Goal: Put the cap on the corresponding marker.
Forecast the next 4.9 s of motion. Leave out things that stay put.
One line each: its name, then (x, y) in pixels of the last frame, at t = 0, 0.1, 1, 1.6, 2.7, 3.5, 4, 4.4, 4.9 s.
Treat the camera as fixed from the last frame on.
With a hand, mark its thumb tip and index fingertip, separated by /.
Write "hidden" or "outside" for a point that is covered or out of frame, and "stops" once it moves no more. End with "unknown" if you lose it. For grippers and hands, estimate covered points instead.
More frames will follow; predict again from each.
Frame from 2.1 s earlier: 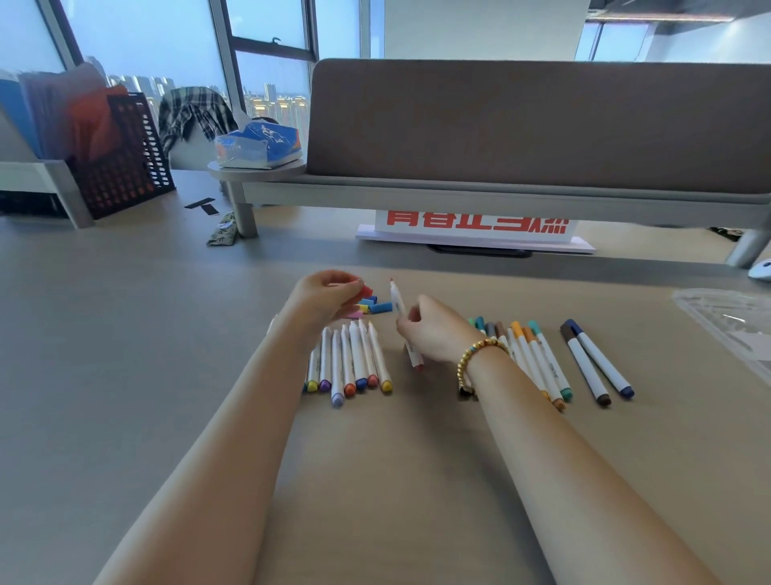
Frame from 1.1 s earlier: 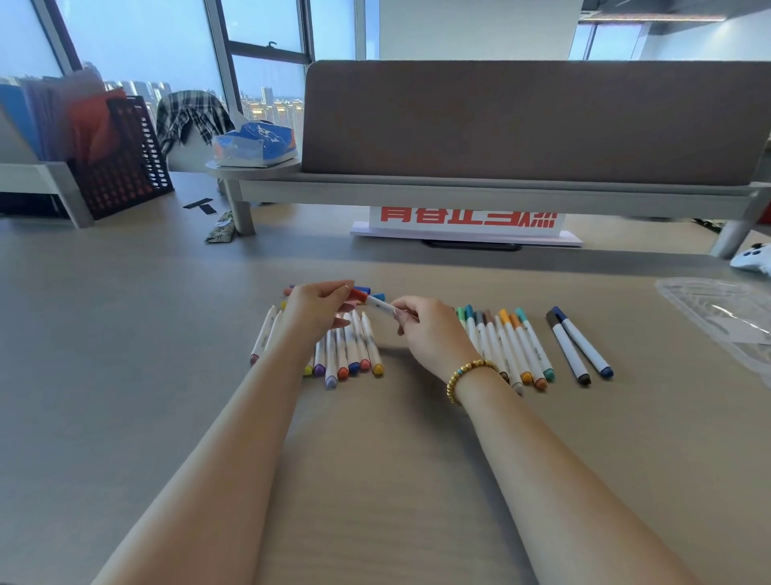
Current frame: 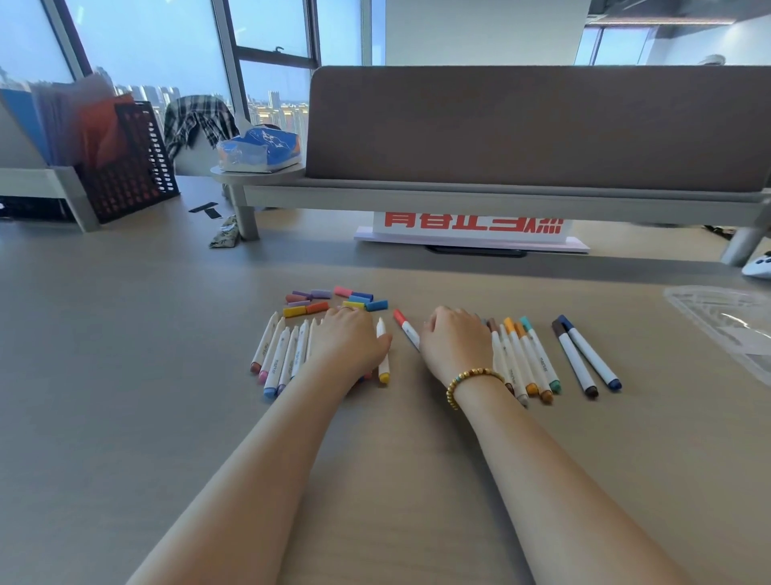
white marker with golden yellow end: (383, 351) (379, 355) (265, 315) (281, 305) (357, 332) (396, 342) (402, 353) stops
golden yellow marker cap: (294, 311) (294, 311) (287, 311) (320, 280) (383, 295) (396, 294) (384, 320) stops
white marker with coral pink end: (361, 352) (361, 352) (361, 352) (361, 352) (361, 352) (361, 352) (361, 352) (354, 351) (305, 302)
left hand: (384, 324)/(362, 338) (380, 330)/(366, 338) (275, 300)/(277, 320) (296, 288)/(302, 298) (374, 310)/(383, 329) (348, 304)/(347, 317) (359, 330)/(345, 345) (363, 337)/(346, 342) (311, 292)/(319, 307)
right hand: (425, 314)/(433, 320) (428, 312)/(433, 319) (300, 299)/(291, 297) (335, 273)/(329, 278) (398, 281)/(377, 291) (390, 294)/(396, 296) (396, 298)/(398, 305) (414, 288)/(404, 292) (348, 276)/(353, 278)

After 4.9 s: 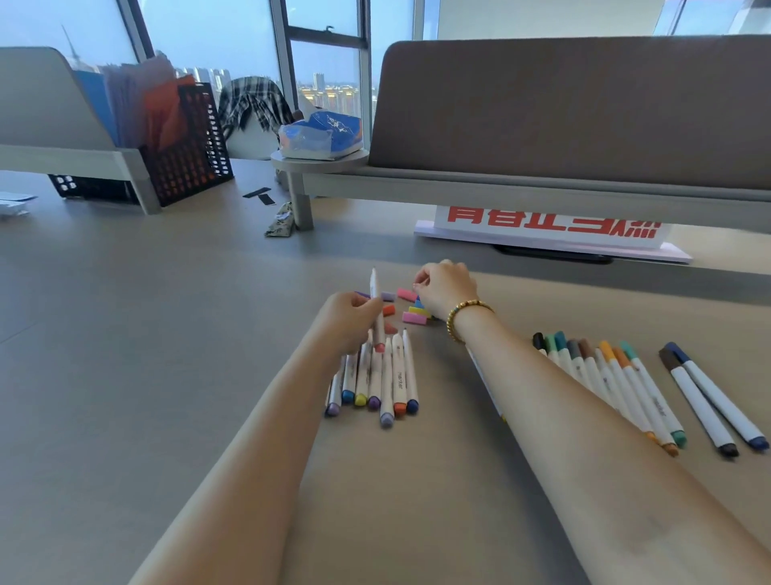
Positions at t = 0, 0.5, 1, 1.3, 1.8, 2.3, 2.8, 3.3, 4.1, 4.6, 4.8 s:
white marker with coral pink end: (377, 311) (387, 312) (443, 342) (446, 348) (448, 355) (473, 374) (475, 388) stops
coral pink marker cap: (407, 294) (414, 270) (479, 286) (467, 299) (454, 301) (461, 312) (464, 339) stops
white marker with dark blue end: (410, 372) (410, 372) (410, 372) (410, 372) (410, 372) (410, 372) (426, 377) (412, 340) (425, 347) (443, 360) (440, 359)
dark blue marker cap: (432, 303) (432, 303) (432, 303) (432, 303) (432, 303) (432, 303) (432, 303) (425, 300) (466, 284) (467, 293) (462, 295)
left hand: (380, 298)/(388, 315) (392, 296)/(395, 306) (445, 320)/(451, 330) (449, 325)/(457, 341) (448, 323)/(451, 350) (419, 327)/(400, 336) (421, 340)/(407, 357) (408, 311)/(409, 331) (432, 313)/(424, 317) (447, 324)/(445, 330) (449, 323)/(449, 328)
right hand: (415, 278)/(419, 280) (413, 265)/(412, 270) (489, 277)/(473, 285) (475, 280)/(453, 293) (455, 279)/(433, 291) (450, 310)/(447, 313) (474, 298)/(470, 298) (424, 296)/(423, 296) (465, 283)/(455, 280) (477, 282)/(464, 287) (470, 281)/(457, 287)

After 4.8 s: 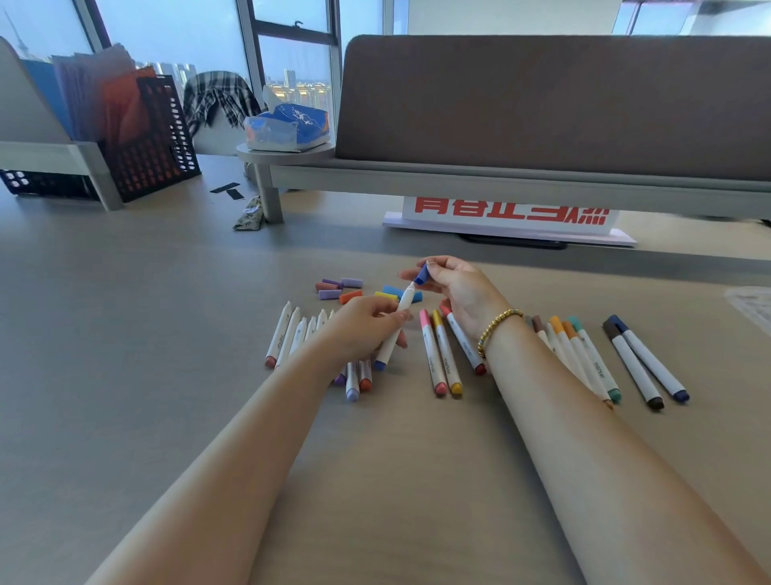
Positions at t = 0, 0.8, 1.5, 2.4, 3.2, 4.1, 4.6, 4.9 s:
white marker with dark blue end: (395, 327) (393, 318) (408, 354) stops
dark blue marker cap: (422, 275) (403, 279) (415, 320) hidden (416, 319) stops
white marker with orange end: (365, 373) (365, 373) (364, 354) (328, 317) (374, 321) (383, 319) (389, 351) (390, 361)
orange marker cap: (351, 296) (351, 296) (351, 296) (347, 293) (405, 266) (386, 279) (398, 309) (399, 322)
white marker with pale lavender end: (352, 380) (352, 380) (352, 380) (352, 380) (352, 380) (352, 380) (352, 380) (343, 367)
left hand: (411, 303)/(412, 308) (389, 284)/(402, 309) (368, 328)/(359, 342) (327, 301)/(326, 318) (391, 300)/(395, 316) (389, 296)/(396, 321) (350, 314)/(339, 335) (362, 327)/(340, 346)
right hand: (431, 263)/(419, 269) (408, 264)/(397, 269) (410, 293)/(413, 298) (347, 290)/(348, 279) (418, 261)/(402, 262) (392, 269)/(379, 272) (396, 294)/(392, 304) (392, 310)/(391, 319)

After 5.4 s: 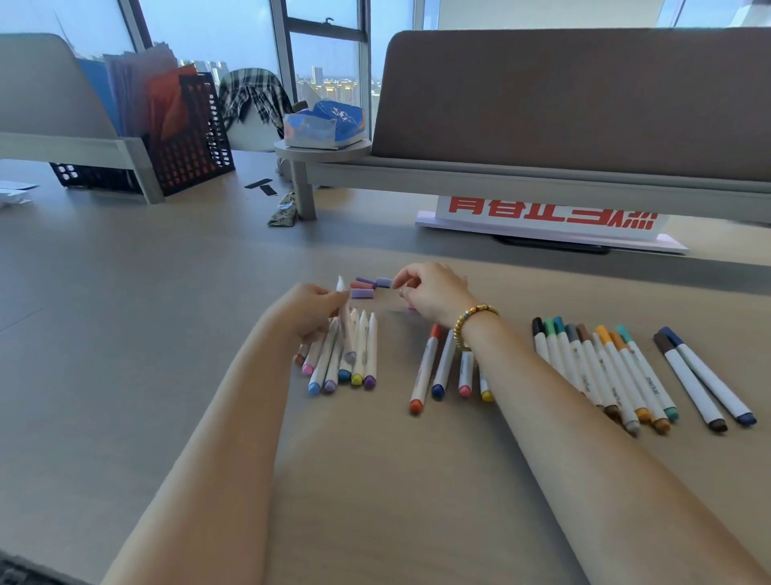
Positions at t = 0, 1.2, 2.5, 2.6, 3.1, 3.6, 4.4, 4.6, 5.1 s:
white marker with pale lavender end: (346, 320) (372, 313) (407, 323) (406, 323) (418, 350) (408, 358) stops
pale lavender marker cap: (361, 293) (403, 263) (418, 278) (417, 279) (420, 308) (412, 320) stops
white marker with purple end: (371, 350) (371, 350) (371, 350) (371, 350) (371, 350) (372, 339) (355, 318) (360, 316) (383, 322)
purple marker cap: (365, 281) (365, 281) (365, 281) (365, 281) (365, 281) (365, 281) (368, 280) (373, 283) (412, 271)
left hand: (348, 291)/(344, 314) (370, 283)/(380, 301) (409, 299)/(423, 317) (409, 299)/(422, 318) (372, 302)/(365, 319) (376, 309)/(360, 326) (361, 303)/(348, 313) (366, 294)/(353, 309) (389, 304)/(397, 313)
right hand: (398, 284)/(389, 285) (415, 265)/(405, 262) (427, 270)/(411, 266) (426, 271)/(411, 266) (411, 291)/(409, 299) (419, 274)/(416, 273) (364, 280)/(382, 277) (375, 280)/(389, 278) (426, 265)/(409, 268)

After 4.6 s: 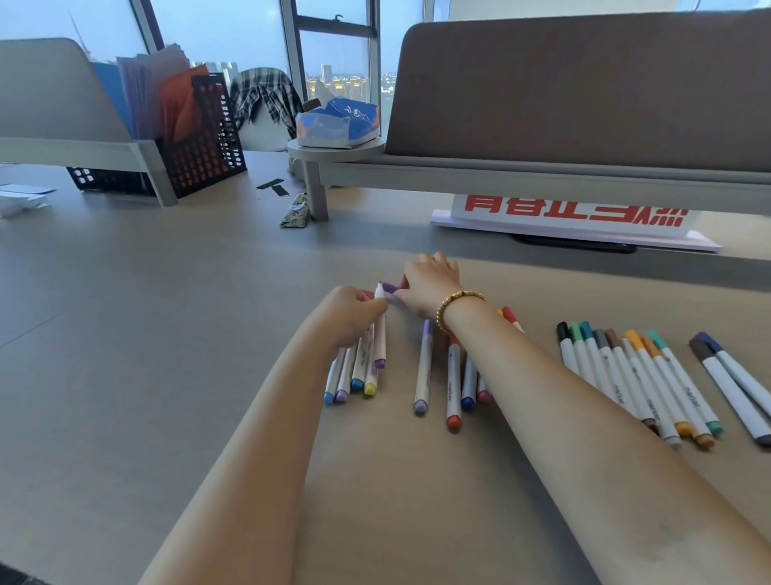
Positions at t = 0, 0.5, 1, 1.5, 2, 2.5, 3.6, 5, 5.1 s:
white marker with purple end: (379, 326) (401, 329) (407, 332) (403, 331) (416, 357) (424, 373) stops
purple marker cap: (389, 287) (432, 276) (444, 279) (423, 291) (419, 310) (429, 332) stops
white marker with lemon yellow end: (371, 374) (371, 374) (371, 374) (371, 374) (371, 374) (382, 359) (408, 328) (404, 340) (395, 355)
lemon yellow marker cap: (439, 302) (439, 302) (439, 302) (439, 302) (439, 302) (439, 302) (442, 273) (416, 298) (403, 311)
left hand: (382, 299)/(369, 315) (406, 309)/(415, 319) (420, 311)/(429, 321) (413, 310)/(421, 327) (368, 308)/(364, 323) (384, 325)/(371, 334) (413, 300)/(418, 318) (352, 301)/(348, 314) (361, 311)/(350, 321)
right hand: (390, 283)/(405, 280) (444, 268)/(427, 271) (453, 270)/(436, 274) (426, 277)/(411, 292) (416, 293)/(402, 304) (453, 282)/(444, 286) (451, 262)/(437, 270) (413, 283)/(406, 287) (397, 295)/(394, 300)

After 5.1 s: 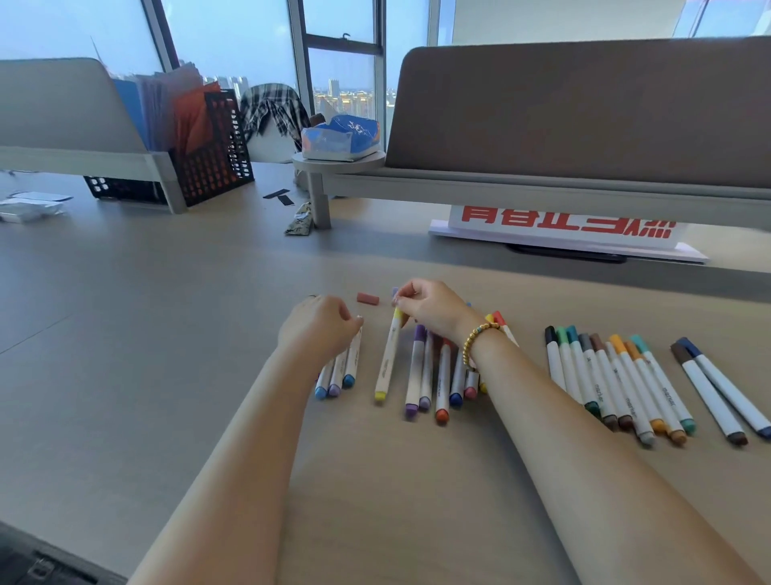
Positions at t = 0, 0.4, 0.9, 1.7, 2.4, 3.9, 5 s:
white marker with lemon yellow end: (389, 353) (405, 374) stops
lemon yellow marker cap: (398, 312) (411, 334) stops
white marker with teal blue end: (354, 352) (353, 353) (383, 329) (385, 330) (392, 333) (390, 376) (390, 376)
teal blue marker cap: hidden hidden (455, 308) (435, 281) (409, 292) (401, 337) (401, 337)
white marker with lilac end: (339, 370) (339, 370) (339, 370) (339, 370) (339, 370) (363, 319) (337, 313)
lilac marker cap: (401, 293) (401, 293) (401, 293) (401, 293) (401, 293) (401, 293) (393, 277)
left hand: (358, 313)/(348, 322) (362, 324)/(348, 328) (389, 301)/(390, 315) (394, 306)/(400, 322) (406, 315)/(406, 330) (366, 283)/(370, 307) (359, 292)/(369, 307)
right hand: (393, 298)/(390, 303) (408, 308)/(403, 317) (463, 301)/(456, 295) (442, 273)/(431, 276) (416, 281)/(405, 284) (453, 285)/(445, 294) (396, 273)/(405, 279)

